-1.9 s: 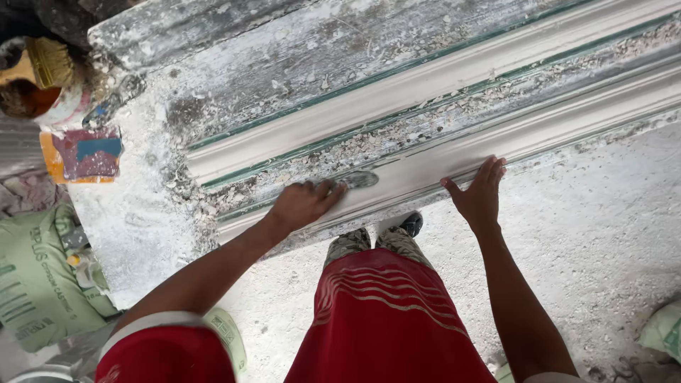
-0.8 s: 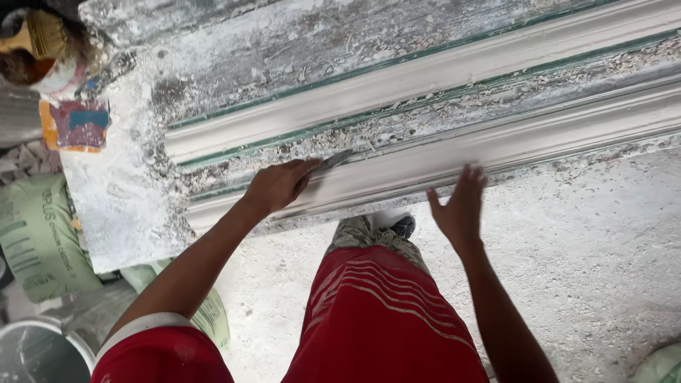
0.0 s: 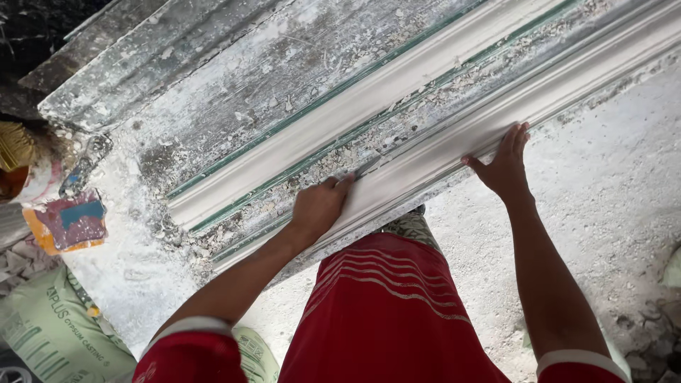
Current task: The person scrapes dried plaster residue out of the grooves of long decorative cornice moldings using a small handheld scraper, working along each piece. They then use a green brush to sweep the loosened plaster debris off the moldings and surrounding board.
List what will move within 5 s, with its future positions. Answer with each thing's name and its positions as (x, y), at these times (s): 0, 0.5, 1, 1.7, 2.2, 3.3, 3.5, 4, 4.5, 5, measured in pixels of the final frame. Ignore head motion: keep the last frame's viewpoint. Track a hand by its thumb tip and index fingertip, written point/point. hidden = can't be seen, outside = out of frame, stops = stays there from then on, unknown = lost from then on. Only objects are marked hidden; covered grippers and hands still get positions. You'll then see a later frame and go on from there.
small metal hand scraper: (358, 172) (357, 174) (353, 174) (378, 158) (380, 159) (395, 161) (367, 179) (465, 109) (438, 116) (328, 184)
left hand: (345, 188)/(351, 171) (348, 188)/(347, 179) (343, 190)/(347, 177) (368, 171)/(375, 161) (365, 170)/(376, 157) (374, 178)/(383, 166) (340, 197)/(356, 181) (466, 121)/(467, 109) (433, 134)/(422, 135) (328, 199)/(321, 183)
right hand: (463, 161)/(520, 124) (463, 162)/(519, 126) (460, 163)/(515, 125) (459, 162)/(514, 125) (461, 161)/(516, 125) (460, 160)/(518, 122) (457, 162)/(512, 126) (470, 161)/(496, 130) (533, 103)/(596, 61) (545, 100)/(608, 57)

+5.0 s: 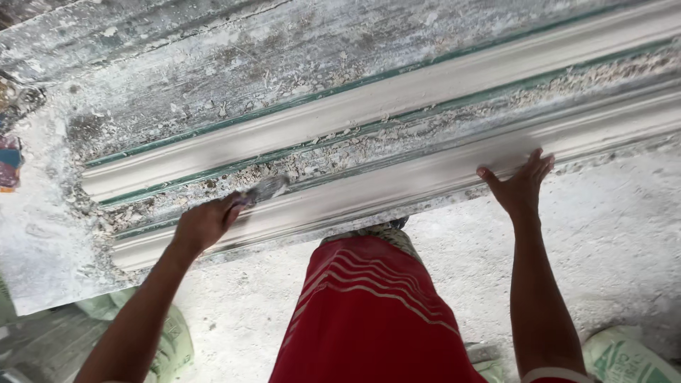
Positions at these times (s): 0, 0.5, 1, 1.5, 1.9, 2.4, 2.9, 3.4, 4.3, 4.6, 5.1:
small metal hand scraper: (256, 195) (470, 141) (428, 161) (370, 167) (518, 119) (373, 175) (459, 146) (540, 125) (644, 88) (514, 135) (629, 106)
left hand: (249, 210)/(252, 192) (454, 160)/(464, 127) (413, 174)/(416, 165) (350, 184)/(363, 168) (493, 134)/(509, 121) (345, 193)/(367, 174) (444, 157)/(456, 146) (520, 146)/(524, 121) (620, 115)/(625, 90) (479, 150)/(501, 134) (597, 129)/(617, 106)
right hand: (478, 171)/(543, 147) (480, 168)/(548, 139) (478, 172)/(549, 151) (473, 172)/(542, 152) (462, 175)/(523, 157) (563, 143)/(626, 119) (573, 144)/(633, 118) (583, 143)/(644, 117) (578, 159)/(605, 132) (666, 127)/outside (651, 129)/outside

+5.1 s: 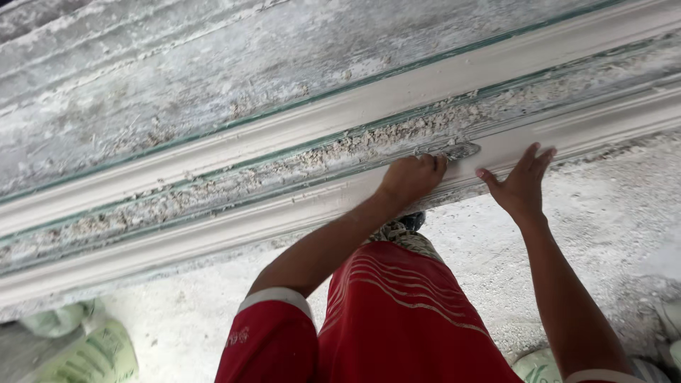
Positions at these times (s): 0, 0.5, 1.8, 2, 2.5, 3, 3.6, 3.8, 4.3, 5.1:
small metal hand scraper: (450, 154) (361, 180) (509, 123) (404, 151) (565, 111) (448, 139) (480, 133) (519, 127) (500, 123) (589, 105)
left hand: (426, 174)/(439, 154) (339, 198)/(351, 182) (493, 136)/(501, 125) (405, 157)/(402, 141) (548, 123)/(548, 109) (436, 154)/(428, 141) (463, 148)/(472, 127) (500, 141)/(514, 121) (493, 137)/(494, 121) (559, 123)/(576, 101)
right hand: (477, 174)/(541, 145) (477, 172)/(544, 143) (508, 172)/(530, 149) (575, 140)/(642, 109) (575, 143)/(644, 115) (574, 142)/(648, 113) (569, 146)/(632, 124) (559, 145)/(623, 121) outside outside

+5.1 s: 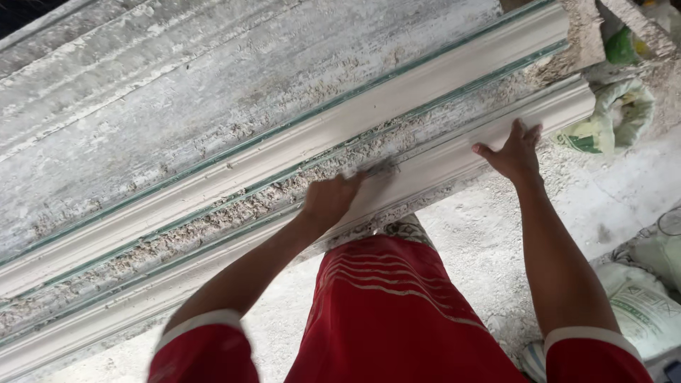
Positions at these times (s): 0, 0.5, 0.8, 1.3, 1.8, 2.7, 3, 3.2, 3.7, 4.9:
small metal hand scraper: (370, 171) (401, 161) (324, 206) (342, 198) (378, 180) (381, 172) (387, 159) (356, 172) (359, 171) (382, 163)
left hand: (350, 189)/(360, 169) (380, 178)/(393, 155) (300, 222)/(313, 206) (312, 217)/(331, 201) (362, 198)/(373, 184) (358, 188)/(370, 172) (379, 170)/(373, 160) (354, 182)/(345, 174) (349, 184)/(349, 171) (369, 178)/(382, 162)
right hand: (471, 148)/(522, 117) (471, 159)/(526, 116) (470, 161)/(526, 118) (470, 160)/(525, 115) (470, 159)/(525, 116) (496, 149)/(529, 123) (567, 116)/(560, 115) (565, 115)/(548, 120) (566, 115)/(539, 123) (562, 119)/(536, 131)

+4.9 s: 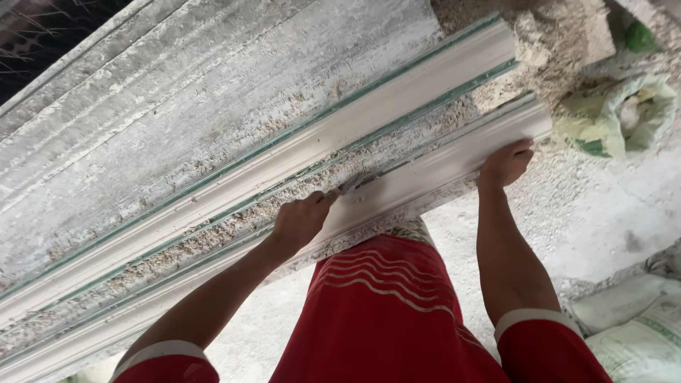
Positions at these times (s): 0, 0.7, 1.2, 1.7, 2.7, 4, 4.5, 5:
small metal hand scraper: (343, 188) (357, 187) (370, 177) (375, 176) (394, 168) (381, 168) (405, 157) (497, 112)
left hand: (330, 203)/(343, 187) (340, 207)/(355, 186) (354, 191)/(366, 173) (356, 190)/(373, 168) (365, 186)/(382, 167) (366, 183)/(381, 164) (386, 167)/(405, 157) (492, 139)/(500, 116)
right hand: (535, 134)/(513, 144) (534, 134)/(514, 141) (530, 139)/(510, 148) (529, 142)/(510, 149) (529, 143)/(518, 144) (522, 139)/(498, 149) (517, 140)/(494, 156) (514, 141)/(492, 152)

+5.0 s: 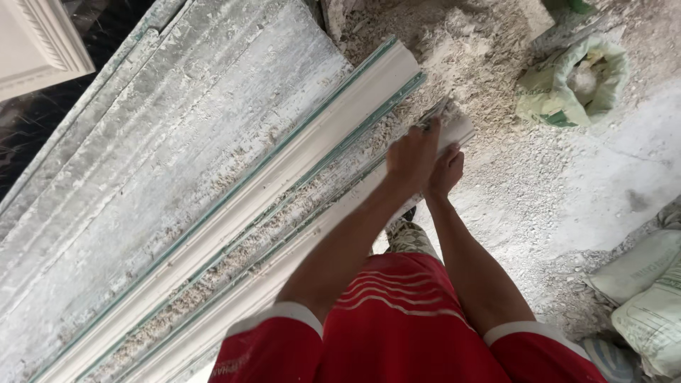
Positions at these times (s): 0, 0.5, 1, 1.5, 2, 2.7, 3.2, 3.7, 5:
small metal hand scraper: (429, 118) (354, 195) (409, 151) (341, 187) (436, 103) (370, 158) (384, 22) (305, 52) (272, 207)
left hand: (431, 144)/(433, 120) (337, 218)/(342, 203) (406, 169)/(401, 147) (335, 200)/(331, 193) (429, 123)/(421, 125) (348, 175)/(364, 162) (386, 28)/(377, 8) (304, 56)/(293, 66) (280, 223)/(254, 210)
right hand: (456, 139)/(441, 153) (456, 144)/(440, 157) (457, 142)/(441, 152) (455, 143)/(440, 155) (456, 138)/(441, 150) (456, 143)/(441, 152) (455, 142)/(439, 153) (453, 156)/(440, 161) (457, 132)/(454, 132)

